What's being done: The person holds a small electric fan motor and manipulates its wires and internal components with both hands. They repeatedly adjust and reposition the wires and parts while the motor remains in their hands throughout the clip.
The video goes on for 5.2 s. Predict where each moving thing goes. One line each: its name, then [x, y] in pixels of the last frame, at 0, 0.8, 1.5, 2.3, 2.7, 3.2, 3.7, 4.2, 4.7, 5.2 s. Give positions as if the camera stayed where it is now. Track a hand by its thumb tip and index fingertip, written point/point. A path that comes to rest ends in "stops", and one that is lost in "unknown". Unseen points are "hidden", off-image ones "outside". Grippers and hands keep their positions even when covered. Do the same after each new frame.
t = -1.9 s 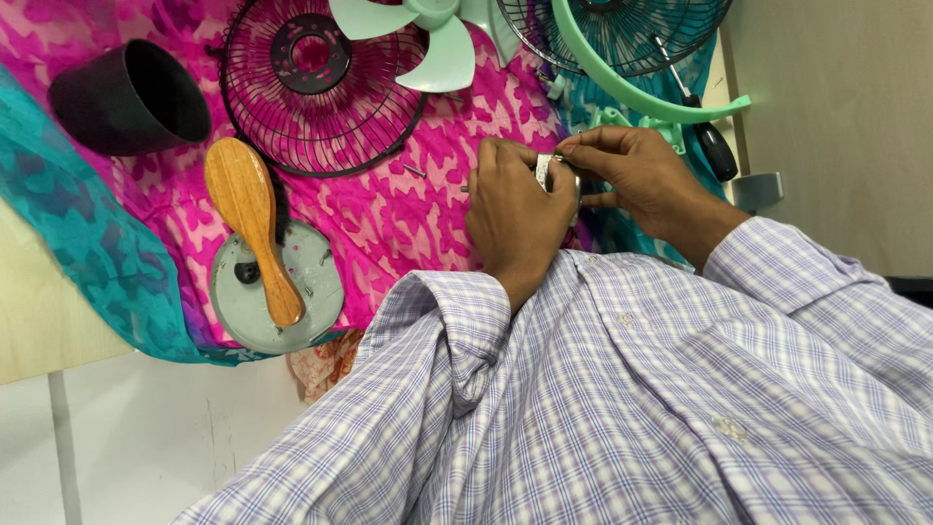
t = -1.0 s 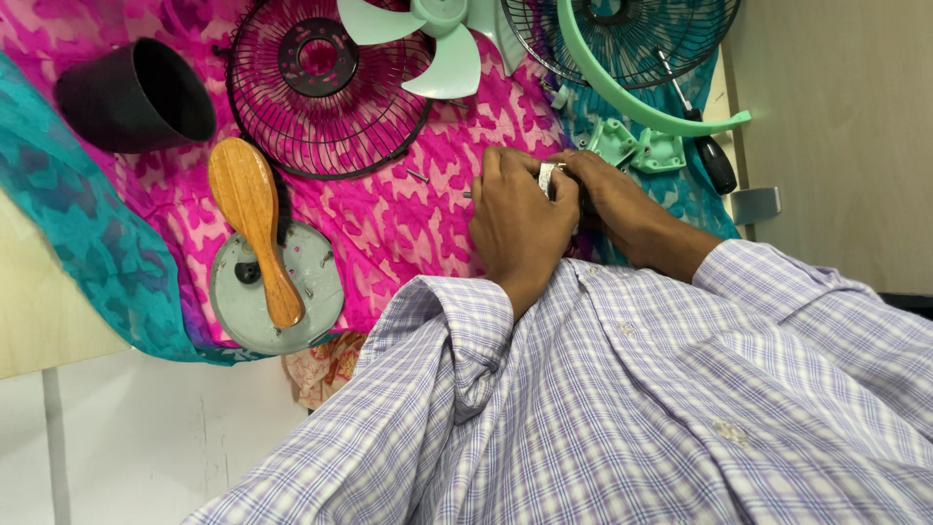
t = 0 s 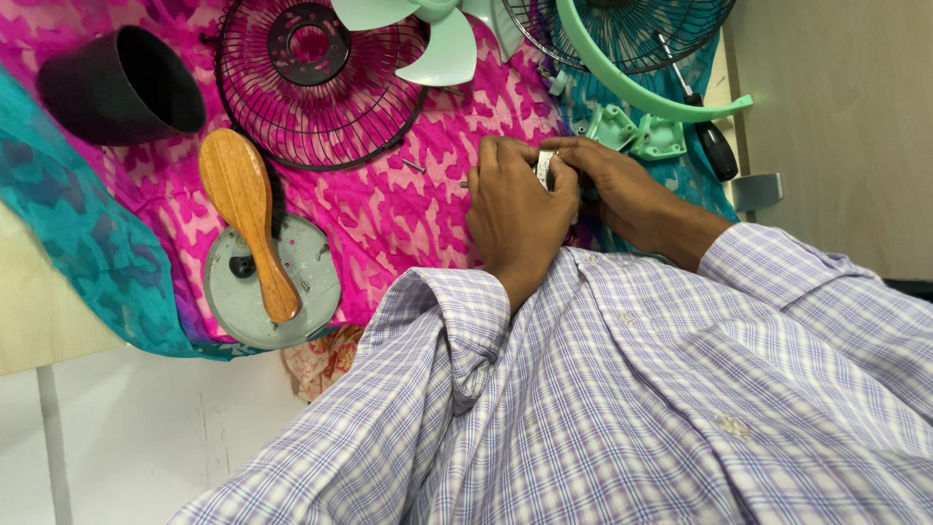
right hand: [569, 149]/[539, 153] [564, 142]/[540, 161] [564, 150]/[539, 148] [574, 140]/[539, 154] [566, 148]/[540, 153] [566, 148]/[538, 149] [562, 151]/[540, 139] [565, 141]/[539, 148] [578, 158]/[585, 148] [565, 146]/[584, 151]

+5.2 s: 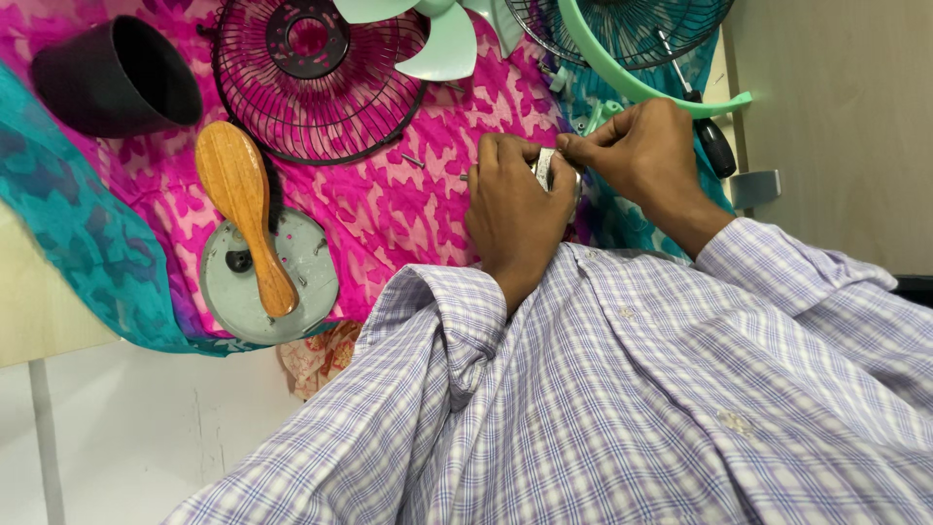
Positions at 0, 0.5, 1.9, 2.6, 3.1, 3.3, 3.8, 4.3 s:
right hand: [567, 142]/[586, 147] [577, 158]/[587, 160] [570, 159]/[580, 154] [571, 153]/[582, 145] [565, 151]/[577, 145] [567, 144]/[571, 146] [573, 149]/[553, 152] [577, 147]/[574, 141]

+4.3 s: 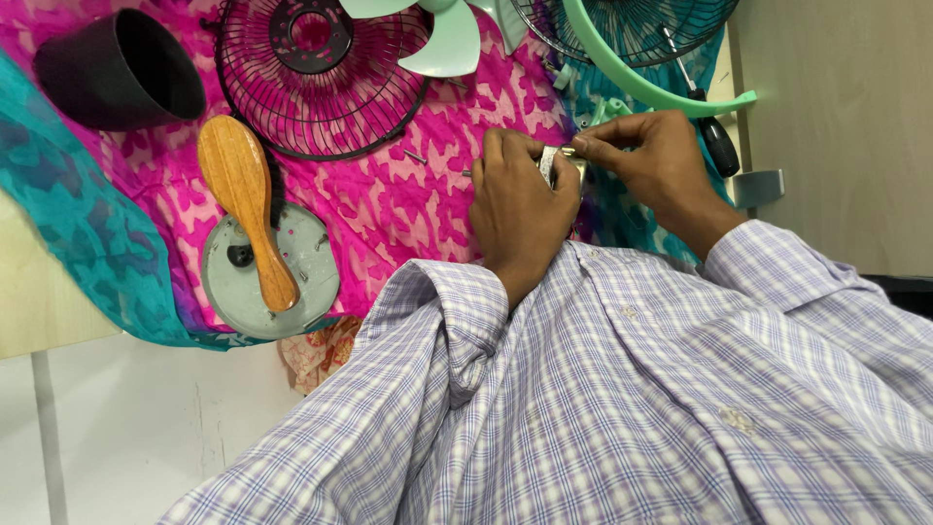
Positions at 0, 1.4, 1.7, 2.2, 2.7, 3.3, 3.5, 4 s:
right hand: [580, 147]/[576, 140] [570, 149]/[573, 124] [568, 146]/[576, 108] [581, 149]/[595, 116] [577, 145]/[580, 110] [570, 141]/[558, 143] [569, 140]/[557, 143] [558, 132]/[567, 131]

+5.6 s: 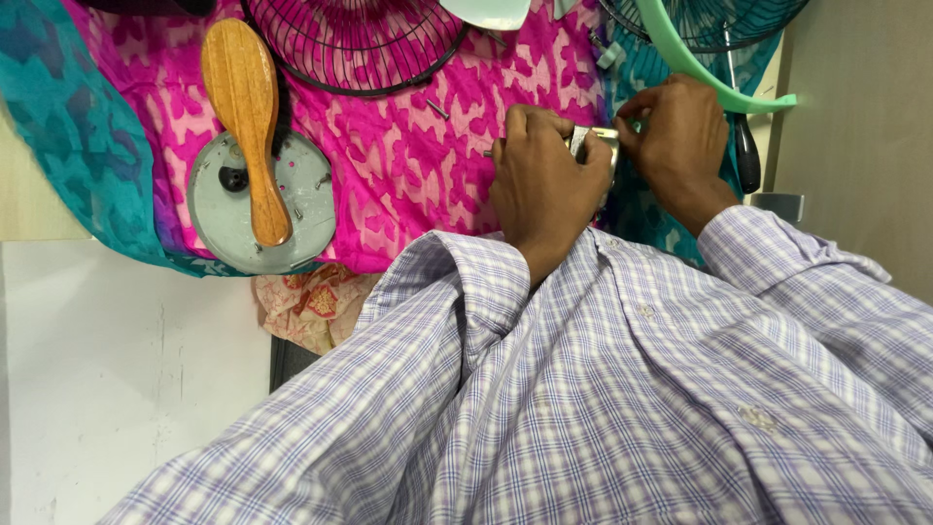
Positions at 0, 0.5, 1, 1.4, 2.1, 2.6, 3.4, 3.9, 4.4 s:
left hand: [593, 140]/[564, 137] [594, 138]/[565, 141] [589, 142]/[566, 145] [592, 145]/[567, 146] [588, 138]/[566, 140] [591, 133]/[565, 131] [584, 131]/[562, 97] [583, 134]/[564, 105] [583, 134]/[567, 106]
right hand: [623, 127]/[631, 112] [612, 133]/[629, 131] [605, 143]/[627, 146] [609, 139]/[606, 136] [605, 127]/[589, 128] [605, 118]/[589, 120] [602, 111]/[599, 103] [602, 121]/[610, 118] [625, 106]/[631, 87]

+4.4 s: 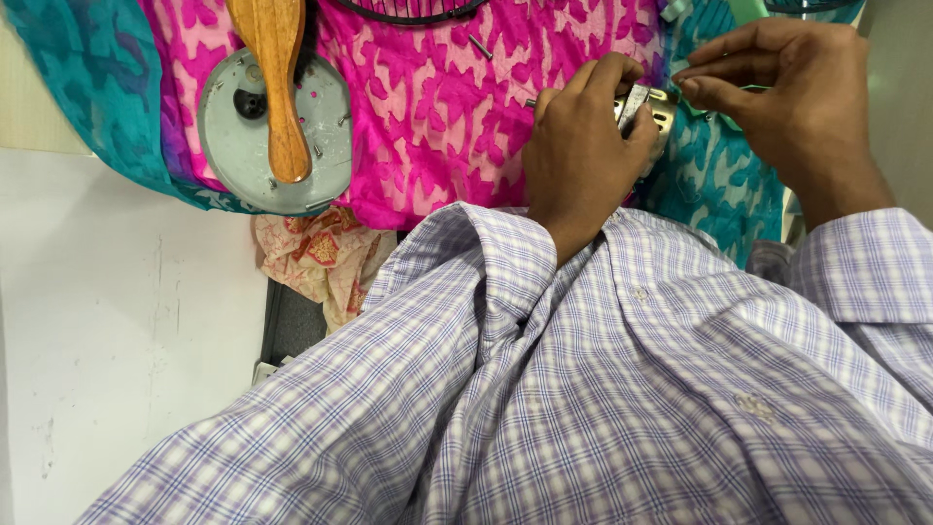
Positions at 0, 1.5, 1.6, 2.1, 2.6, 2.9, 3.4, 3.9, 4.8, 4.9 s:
right hand: [697, 82]/[707, 61] [686, 85]/[686, 68] [684, 90]/[680, 76] [686, 78]/[675, 66] [664, 86]/[653, 85] [676, 90]/[669, 84] [667, 96]/[681, 82] [678, 94]/[685, 78] [674, 96]/[661, 95] [674, 95]/[663, 95]

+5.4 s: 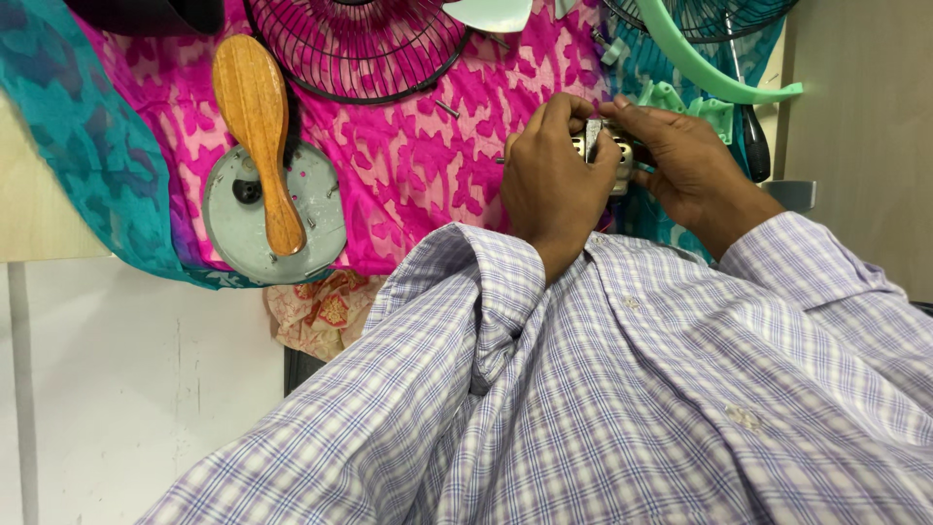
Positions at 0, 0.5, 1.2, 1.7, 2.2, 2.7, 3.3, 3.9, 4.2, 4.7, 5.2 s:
right hand: [620, 104]/[604, 116] [617, 109]/[603, 118] [622, 111]/[604, 115] [622, 114]/[598, 114] [617, 105]/[597, 123] [637, 106]/[602, 125] [617, 108]/[601, 132] [622, 117]/[603, 125] [617, 119]/[598, 131] [617, 118]/[595, 130] [615, 109]/[592, 142]

